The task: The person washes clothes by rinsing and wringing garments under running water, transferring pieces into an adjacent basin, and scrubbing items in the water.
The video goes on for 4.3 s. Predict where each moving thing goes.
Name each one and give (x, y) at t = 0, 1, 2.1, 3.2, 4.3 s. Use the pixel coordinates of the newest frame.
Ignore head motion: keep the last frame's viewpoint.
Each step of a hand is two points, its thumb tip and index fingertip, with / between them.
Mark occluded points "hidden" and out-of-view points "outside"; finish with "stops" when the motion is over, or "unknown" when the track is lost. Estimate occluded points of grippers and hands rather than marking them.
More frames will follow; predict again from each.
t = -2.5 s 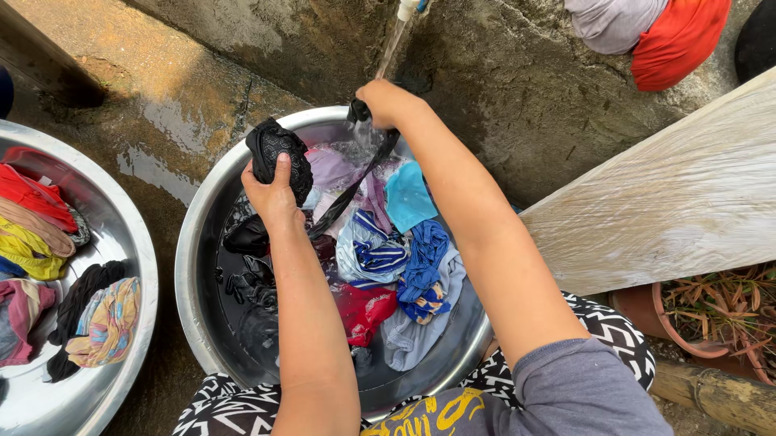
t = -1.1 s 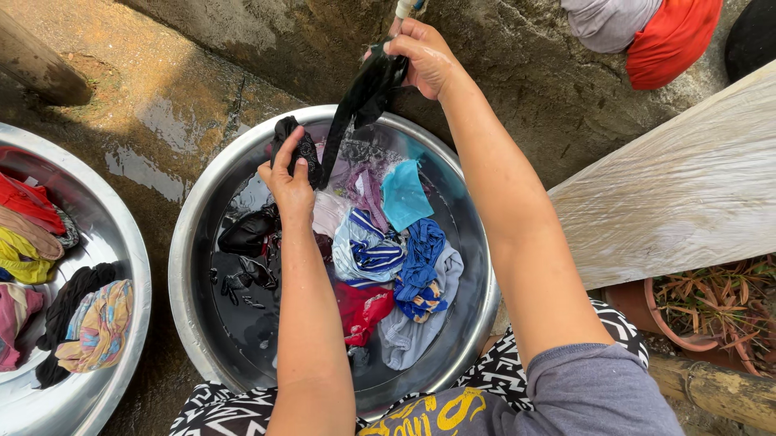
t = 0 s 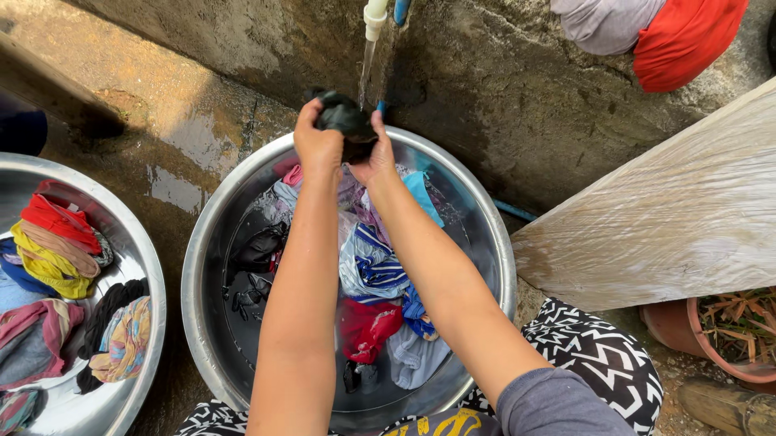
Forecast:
black garment: (346, 124) (336, 160) (356, 261) (353, 268) (303, 264)
left hand: (340, 125)/(332, 98) (325, 152)/(326, 132) (342, 300)/(348, 278) (343, 298)/(332, 282) (282, 280)/(291, 289)
right hand: (381, 113)/(358, 110) outside (409, 242)/(383, 235) (357, 280)/(356, 267) (302, 256)/(300, 267)

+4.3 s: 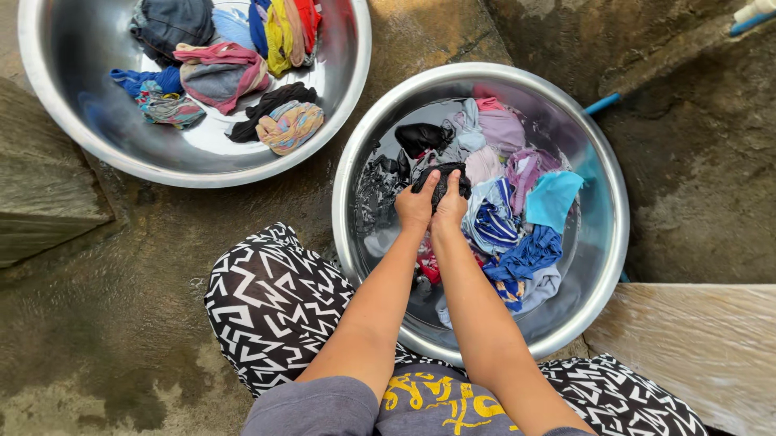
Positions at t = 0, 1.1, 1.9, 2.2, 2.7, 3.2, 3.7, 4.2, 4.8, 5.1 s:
black garment: (441, 180) (201, 51) (245, 118) stops
dark red garment: (427, 260) (427, 260) (427, 260) (437, 264) (448, 273) (487, 264) (419, 223) (412, 242) (456, 274) (456, 274)
plain blue garment: (531, 254) (531, 254) (531, 254) (531, 254) (531, 254) (531, 254) (502, 268) (457, 287) (522, 240) (473, 224)
small white cloth: (380, 242) (380, 242) (380, 242) (358, 258) (443, 221) (436, 220) (427, 218) stops
left hand: (437, 175)/(427, 189) (213, 59)/(204, 69) (409, 209)/(405, 196) (397, 273)/(397, 252) (443, 232)/(440, 218) (467, 253)/(461, 237) (422, 254)/(413, 245) (387, 290)/(392, 281) (525, 281)/(534, 225) (466, 231)/(465, 220)
right hand: (458, 172)/(442, 180) (430, 173)/(412, 177) (436, 220)/(435, 210) (424, 294)/(423, 275) (468, 257)/(472, 255) (588, 285)/(585, 280) (461, 298)/(477, 284) (402, 298)/(409, 293) (590, 291)/(566, 251) (522, 224)/(533, 218)

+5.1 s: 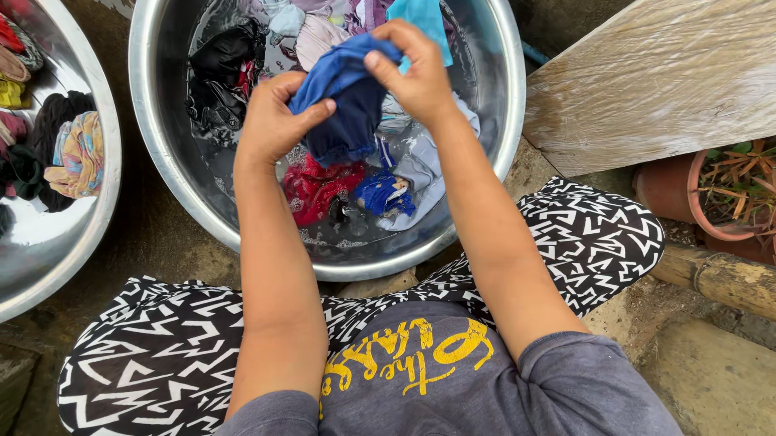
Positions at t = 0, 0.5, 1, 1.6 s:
plain blue garment: (343, 94) (331, 168) (338, 60) (360, 30)
left hand: (327, 113)/(318, 102) (344, 202)/(343, 186) (286, 33)/(299, 22) outside
right hand: (369, 60)/(376, 42) (364, 202)/(352, 180) (413, 68)/(371, 67) outside

